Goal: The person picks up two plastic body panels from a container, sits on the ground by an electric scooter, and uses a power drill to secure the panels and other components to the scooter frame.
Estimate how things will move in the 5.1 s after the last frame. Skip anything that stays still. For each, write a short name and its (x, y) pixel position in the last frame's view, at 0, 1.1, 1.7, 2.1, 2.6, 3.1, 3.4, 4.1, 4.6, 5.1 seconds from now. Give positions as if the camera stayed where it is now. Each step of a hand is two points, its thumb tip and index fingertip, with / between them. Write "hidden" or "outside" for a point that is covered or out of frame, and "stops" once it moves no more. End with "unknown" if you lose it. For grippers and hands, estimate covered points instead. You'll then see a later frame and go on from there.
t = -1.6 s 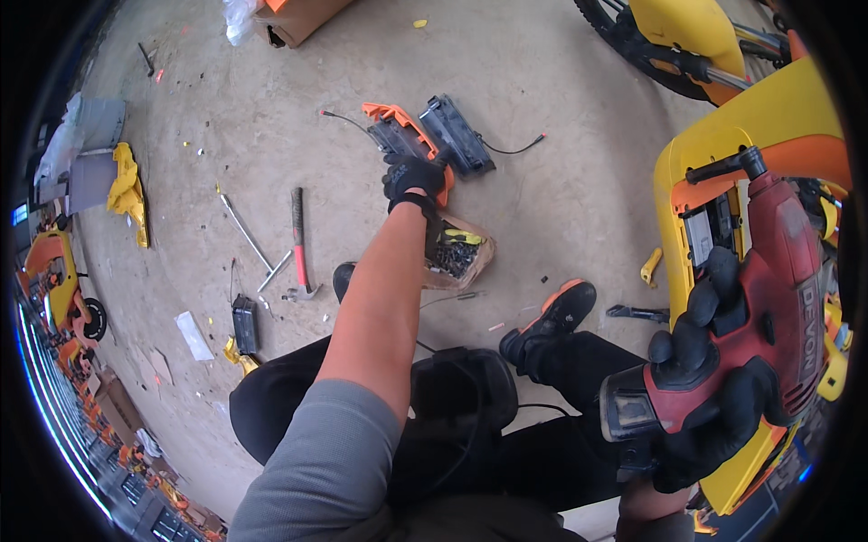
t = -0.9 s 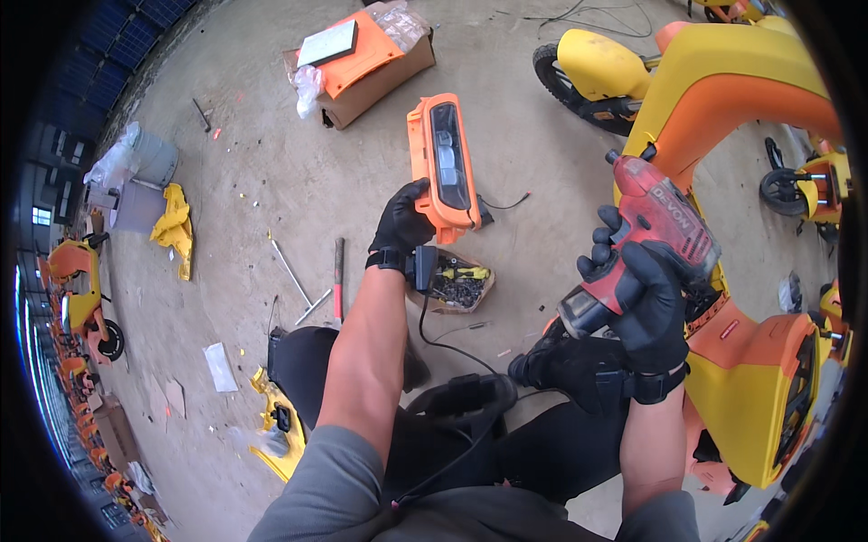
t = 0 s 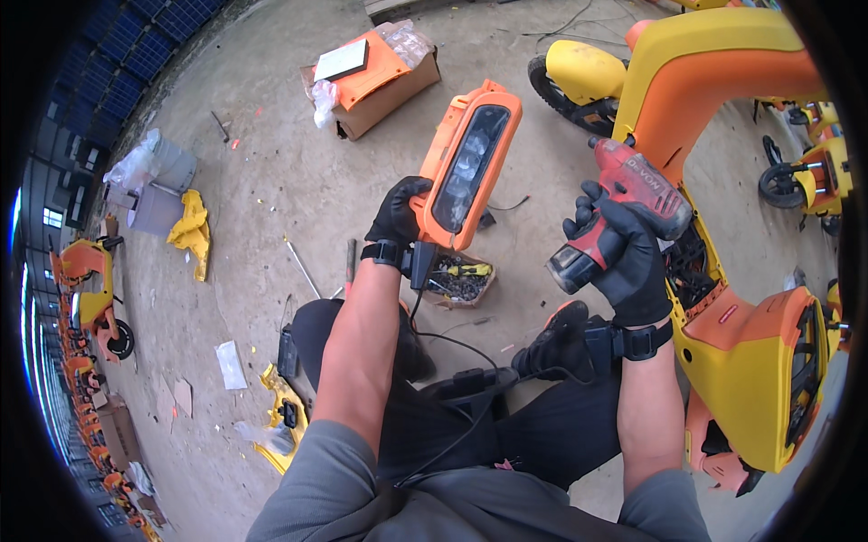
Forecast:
orange headlight panel: (468, 165) (451, 222) (444, 219) stops
red cordless power drill: (628, 206) (624, 210) (702, 214) (694, 223) (500, 183) (378, 195) (365, 189) (349, 154) (410, 159) (513, 229)
left hand: (418, 186)/(425, 183) (442, 217)/(440, 228) (618, 218)/(619, 207) (621, 331)/(618, 271) (456, 164)/(503, 166) (374, 179)/(378, 164) (347, 177)/(349, 162) (362, 185)/(367, 161) (413, 169)/(406, 173) (518, 261)/(519, 235)
right hand: (609, 205)/(589, 187) (602, 213)/(592, 200) (677, 240)/(666, 182) (686, 257)/(654, 194) (506, 191)/(518, 164) (420, 167)/(422, 162) (439, 281)/(444, 282) (439, 293)/(445, 286) (479, 230)/(479, 220) (602, 158)/(597, 150)

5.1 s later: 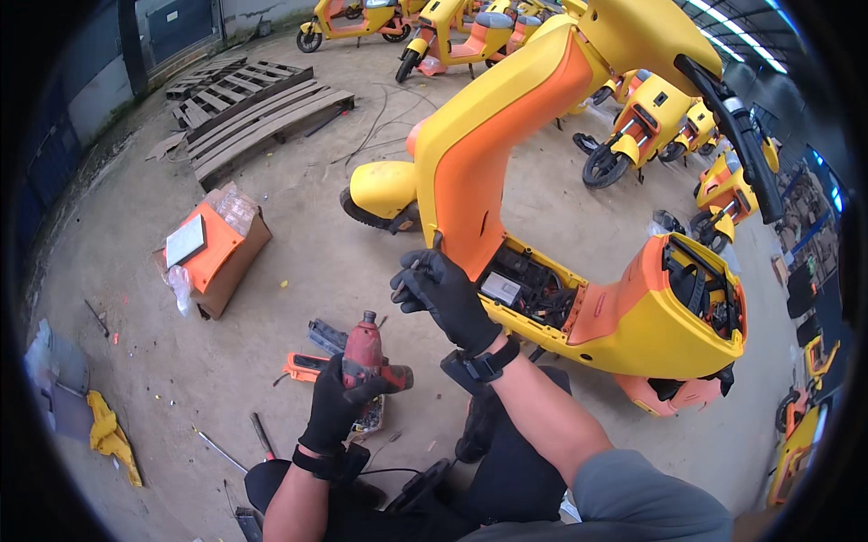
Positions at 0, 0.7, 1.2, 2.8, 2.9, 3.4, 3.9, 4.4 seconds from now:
red cordless power drill: (368, 360) (388, 350) stops
metal driver bit: (407, 278) (415, 292) (412, 293) (418, 288) (417, 291) (414, 292) stops
left hand: (383, 384)/(375, 362) (403, 383)/(385, 353) stops
right hand: (409, 273)/(404, 267) (420, 288)/(414, 277) (416, 292)/(411, 279) (422, 281)/(415, 276) (422, 280)/(414, 276) (421, 282)/(410, 275) (421, 284)/(412, 276) (412, 287)/(405, 274)

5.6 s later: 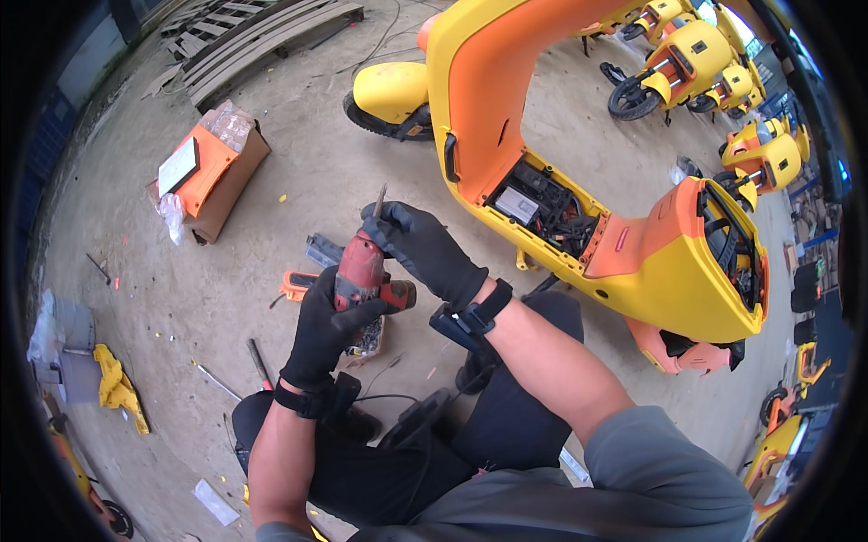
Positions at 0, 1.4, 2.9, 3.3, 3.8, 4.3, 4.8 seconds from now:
red cordless power drill: (364, 274) (352, 280) (349, 289) (368, 254) (377, 246) (373, 240) (371, 242)
metal driver bit: (380, 202) (359, 238) (264, 222) (259, 231) (273, 231) (273, 231) (271, 239)
left hand: (381, 308)/(373, 278) (379, 279)/(370, 250) (306, 260)/(300, 237) (240, 232)/(282, 217) (250, 234)/(277, 217) (256, 233)/(278, 218) (252, 238)/(270, 222)
right hand: (373, 222)/(365, 223) (356, 257)/(361, 239) (366, 314)/(345, 268) (368, 313)/(341, 272) (380, 297)/(349, 268) (385, 286)/(348, 255) (378, 290)/(345, 259)

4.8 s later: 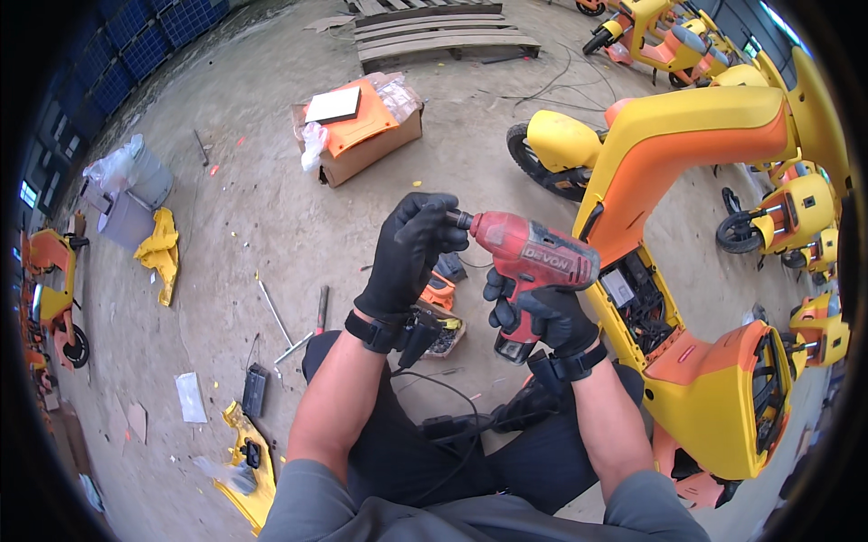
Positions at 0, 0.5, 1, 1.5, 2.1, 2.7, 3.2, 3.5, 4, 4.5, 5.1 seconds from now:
red cordless power drill: (532, 260) (512, 263) (644, 269) (754, 297) (779, 252) (781, 263) (741, 248) (746, 242) (749, 236) stops
metal driver bit: (449, 214) (424, 218) (599, 176) (772, 225) hidden hidden (760, 192) (768, 197) stops
left hand: (432, 204)/(451, 200) (444, 222)/(440, 215) (415, 168)/(430, 139) (713, 140)/(690, 103) (747, 109)/(731, 91) (763, 119)/(747, 87) (762, 124)/(748, 91) (763, 122)/(751, 91) (763, 116)/(748, 83) (764, 117)/(749, 75) (765, 119)/(749, 74)
right hand: (522, 299)/(500, 263) (503, 298)/(480, 267) (632, 296)/(612, 255) (751, 300)/(743, 273) (779, 247)/(775, 227) (781, 261)/(777, 239) (738, 256)/(732, 233) (744, 253)/(738, 231) (745, 244)/(737, 235) stops

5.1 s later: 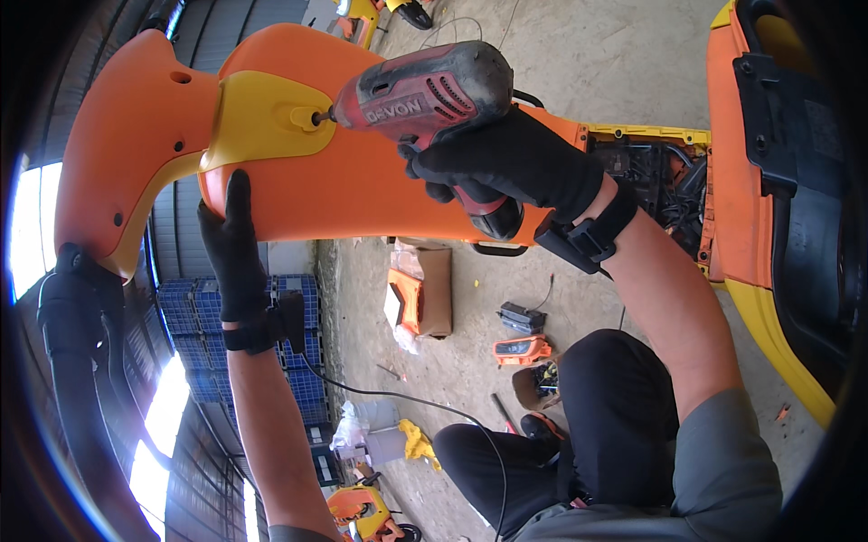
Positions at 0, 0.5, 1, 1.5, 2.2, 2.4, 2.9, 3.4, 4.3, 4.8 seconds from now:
red cordless power drill: (427, 104) (405, 103) (422, 89) (429, 83) (411, 88) (407, 81) (412, 79) (403, 77) (376, 78) (542, 124)
metal driver bit: (323, 117) (322, 117) (322, 118) (324, 113) hidden hidden hidden hidden hidden (409, 138)
left hand: (241, 180)/(229, 165) (240, 181)/(232, 167) (239, 180)/(234, 169) (242, 179)/(234, 164) (235, 181)/(227, 167) (237, 199)/(214, 160) (239, 218)/(214, 164) (239, 207)/(215, 168) (248, 201)/(226, 167) (228, 172)/(229, 163)
right hand: (425, 163)/(422, 154) (440, 163)/(413, 117) (419, 143)/(409, 130) (407, 130)/(413, 118) (426, 141)/(439, 138) (424, 144)/(433, 131) (451, 145)/(461, 138) (447, 140)/(446, 123) (427, 123)/(413, 98) (547, 178)/(537, 159)

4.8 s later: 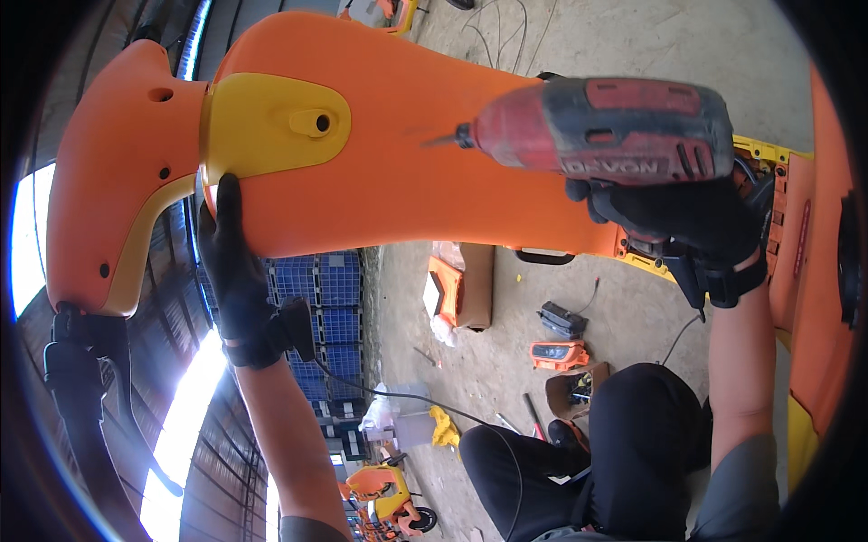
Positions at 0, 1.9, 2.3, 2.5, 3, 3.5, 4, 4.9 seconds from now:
red cordless power drill: (604, 135) (659, 331) stops
metal driver bit: (438, 141) (642, 297) stops
yellow-handled screwdriver: hidden (580, 380) (578, 384) (578, 390) (523, 367) (473, 329) (441, 253) (370, 87)
left hand: (230, 185)/(237, 170) (444, 387)/(451, 373) (430, 393)/(438, 379) (423, 391)/(432, 379) (459, 377)/(467, 368) (394, 371)/(403, 357) (286, 258)/(275, 227) (234, 171)/(225, 138)
right hand: (606, 206)/(593, 176) (589, 387)/(584, 385) (570, 391)/(575, 382) (588, 389)/(587, 384) (528, 374)/(529, 361) (487, 384)/(517, 340) outside/(440, 8) (433, 83)/(437, 68)

